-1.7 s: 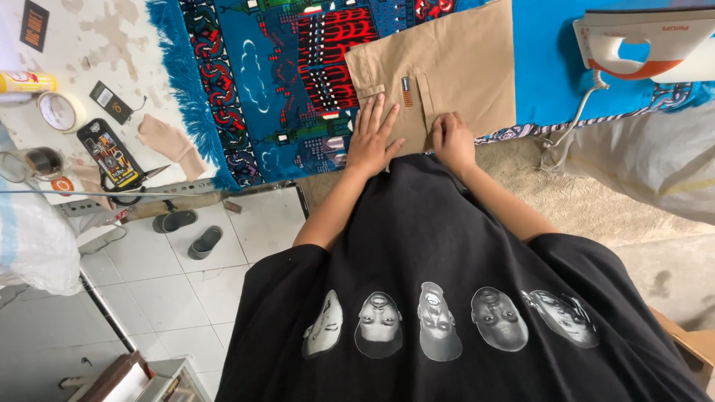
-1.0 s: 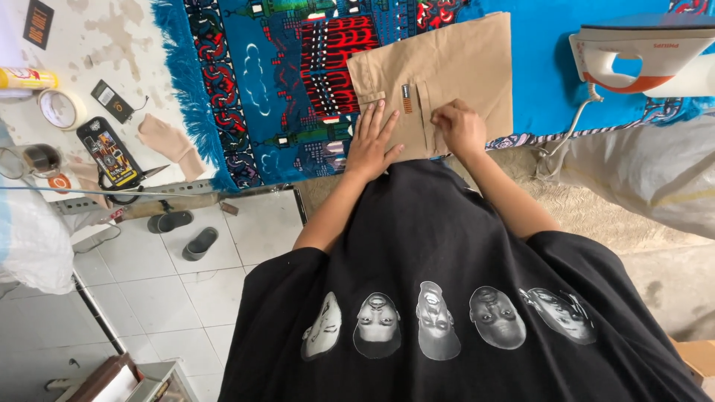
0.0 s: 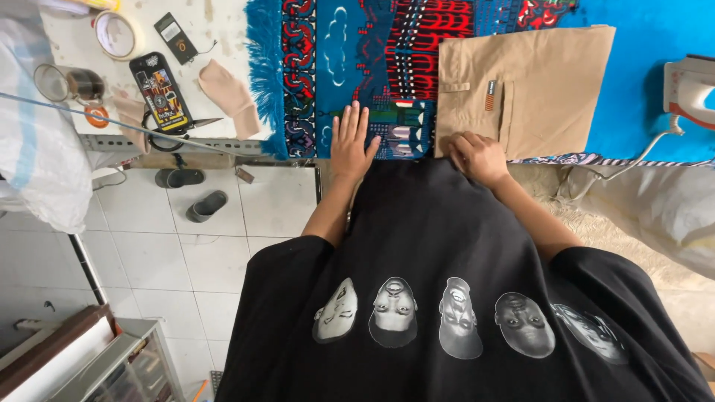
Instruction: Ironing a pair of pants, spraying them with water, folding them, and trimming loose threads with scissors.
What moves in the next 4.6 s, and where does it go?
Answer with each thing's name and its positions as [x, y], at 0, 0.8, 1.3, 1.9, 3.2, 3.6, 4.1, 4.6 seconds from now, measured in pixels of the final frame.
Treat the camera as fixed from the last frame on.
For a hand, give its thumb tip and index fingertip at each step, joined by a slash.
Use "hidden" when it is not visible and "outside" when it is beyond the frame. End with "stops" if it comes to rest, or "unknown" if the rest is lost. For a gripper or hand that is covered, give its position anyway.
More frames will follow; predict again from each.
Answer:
black-handled scissors: [177, 132] [177, 132] [176, 136] [175, 122] [498, 163] [536, 186] [528, 165] [524, 159]
left hand: [380, 135]/[367, 107] [224, 108]/[199, 122] [205, 113]/[193, 128] [225, 95]/[231, 100] [452, 165]/[450, 172] [507, 115]/[510, 103] [503, 110]/[498, 115] [501, 112]/[500, 117]
right hand: [449, 146]/[453, 141] [439, 145]/[446, 142] [441, 143]/[448, 142] [439, 141]/[444, 137] [499, 183]/[511, 157] [508, 199]/[532, 175] [504, 172]/[522, 160] [500, 166]/[517, 152]

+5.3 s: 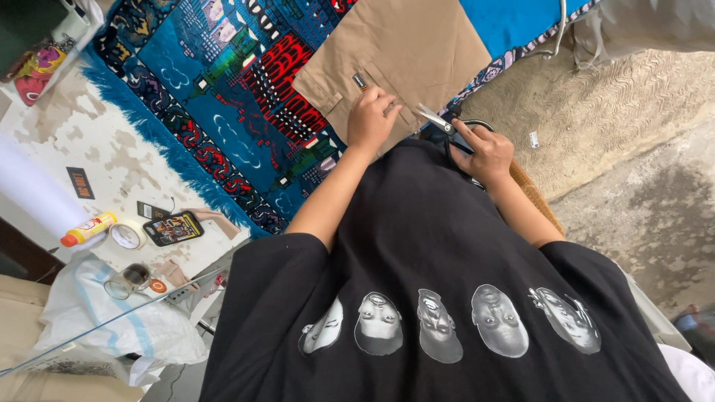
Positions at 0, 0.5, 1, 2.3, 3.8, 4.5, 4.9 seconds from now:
black-handled scissors: [449, 128] [438, 132] [439, 132] [432, 132] [235, 218] [232, 229] [232, 229]
left hand: [400, 108]/[393, 99] [392, 102]/[389, 102] [403, 105]/[396, 107] [394, 107]/[393, 108] [261, 217]/[234, 219] [255, 190]/[225, 194] [419, 105]/[389, 69]
right hand: [449, 144]/[452, 121] [443, 145]/[443, 125] [442, 144]/[442, 124] [435, 143]/[433, 123] [345, 177]/[342, 168] [465, 132]/[464, 127] [435, 116]/[419, 91]

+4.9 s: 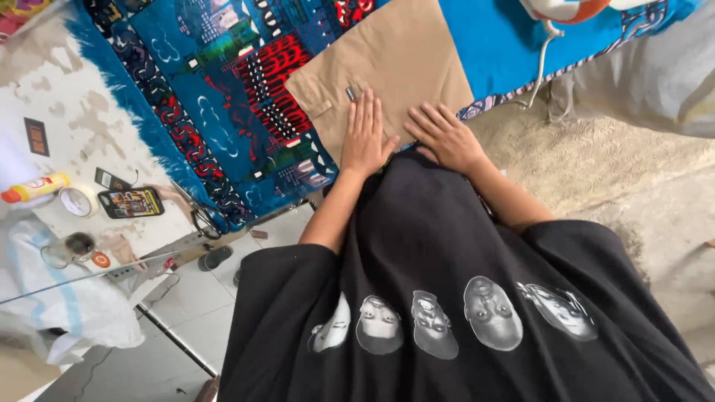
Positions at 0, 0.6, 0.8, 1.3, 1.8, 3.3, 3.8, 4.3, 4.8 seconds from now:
white spray bottle: hidden outside outside outside [646, 116] [410, 212] [405, 179] [368, 192] [394, 221]
left hand: [401, 134]/[379, 97] [424, 147]/[429, 125] [442, 149]/[441, 118] [430, 146]/[439, 122] [420, 140]/[436, 121] [300, 88]/[298, 68] [301, 79]/[298, 73] [293, 79]/[285, 62] [291, 81]/[281, 71]
right hand: [414, 147]/[403, 122] [626, 102]/[608, 108] [657, 25]/outside outside [652, 101]/[678, 79] [384, 212]/[396, 186] [381, 178]/[396, 153] [341, 202]/[342, 171] [370, 228]/[372, 203]

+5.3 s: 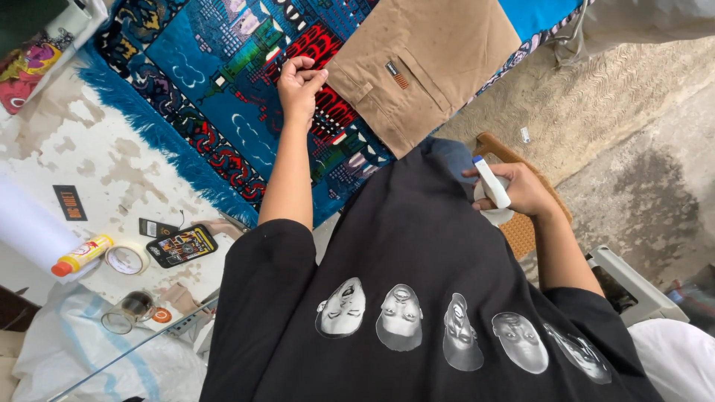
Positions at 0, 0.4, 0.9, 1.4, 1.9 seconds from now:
white spray bottle: [492, 193] [471, 173] [446, 166] [454, 172] [490, 170]
right hand: [473, 209]/[471, 185] [452, 194]/[448, 155] [426, 188]/[419, 153] [437, 198]/[428, 166] [469, 177]/[479, 156]

